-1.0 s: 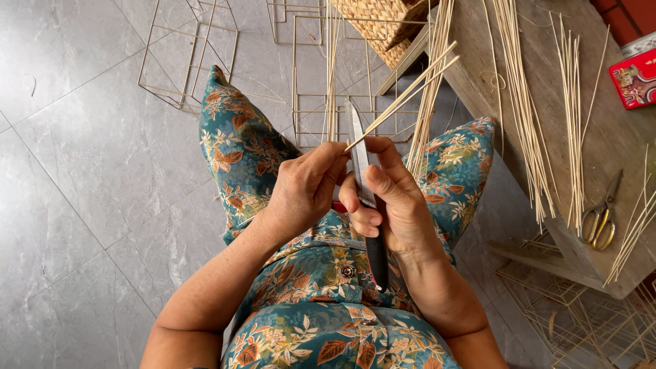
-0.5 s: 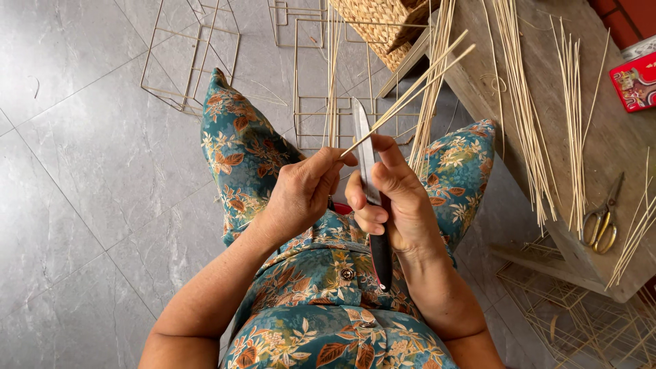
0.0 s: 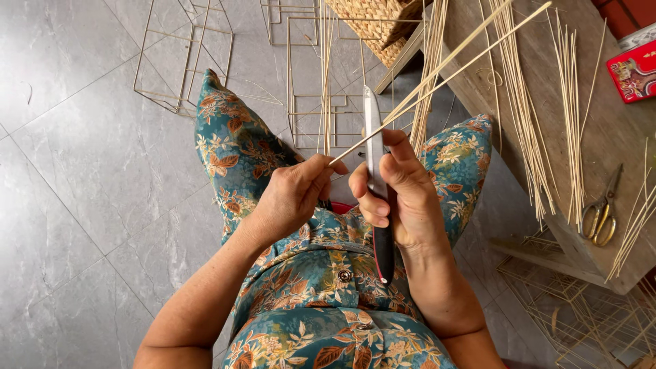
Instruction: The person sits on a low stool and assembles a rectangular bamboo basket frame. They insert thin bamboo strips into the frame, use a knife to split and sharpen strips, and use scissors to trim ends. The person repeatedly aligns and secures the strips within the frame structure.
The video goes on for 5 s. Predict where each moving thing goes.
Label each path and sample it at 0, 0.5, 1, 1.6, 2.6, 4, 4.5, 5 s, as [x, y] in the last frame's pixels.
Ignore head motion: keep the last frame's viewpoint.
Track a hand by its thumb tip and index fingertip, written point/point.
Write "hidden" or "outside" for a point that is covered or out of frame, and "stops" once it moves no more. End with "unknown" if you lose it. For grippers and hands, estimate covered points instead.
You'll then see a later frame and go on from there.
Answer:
knife with black and red handle: [377, 187] [376, 187] [371, 185] [357, 190] [355, 194] [348, 198] [349, 196] [343, 201]
thin bamboo strip: [430, 90] [417, 88] [420, 93] [411, 80] [406, 80] [388, 77] [382, 80] [336, 94]
left hand: [330, 171]/[340, 164] [329, 167]/[340, 158] [326, 165]/[337, 158] [323, 161]/[333, 156] [328, 160]/[334, 156] [319, 168]/[322, 165] [321, 167]/[322, 163] [315, 150]/[305, 121]
right hand: [393, 159]/[380, 134] [389, 156]/[373, 134] [381, 156]/[366, 136] [367, 159]/[352, 139] [359, 162]/[345, 143] [350, 167]/[334, 145] [349, 168]/[333, 145] [333, 172]/[319, 154]

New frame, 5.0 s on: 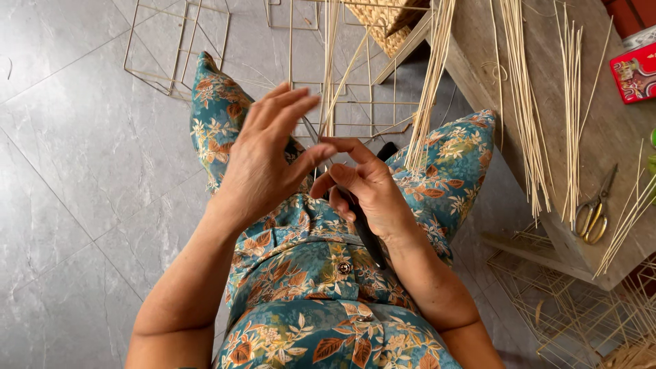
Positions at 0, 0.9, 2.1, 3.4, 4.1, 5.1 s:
knife with black and red handle: [346, 195] [421, 151] [586, 174] [578, 173] [463, 202] [427, 174]
thin bamboo strip: [343, 82] [364, 55] [368, 16] [355, 37] [316, 144] [311, 182]
split-off thin bamboo strip: hidden [392, 50] [578, 121] [560, 117] hidden hidden
left hand: [321, 141]/[311, 109] [354, 152]/[363, 150] [353, 153]/[363, 152] [370, 174]/[371, 160] [370, 169]/[371, 165] [360, 161]/[373, 139]
right hand: [338, 164]/[323, 145] [406, 134]/[383, 120] [573, 162]/[566, 154] [565, 154]/[556, 153] [439, 192]/[439, 177] [453, 163]/[399, 125]

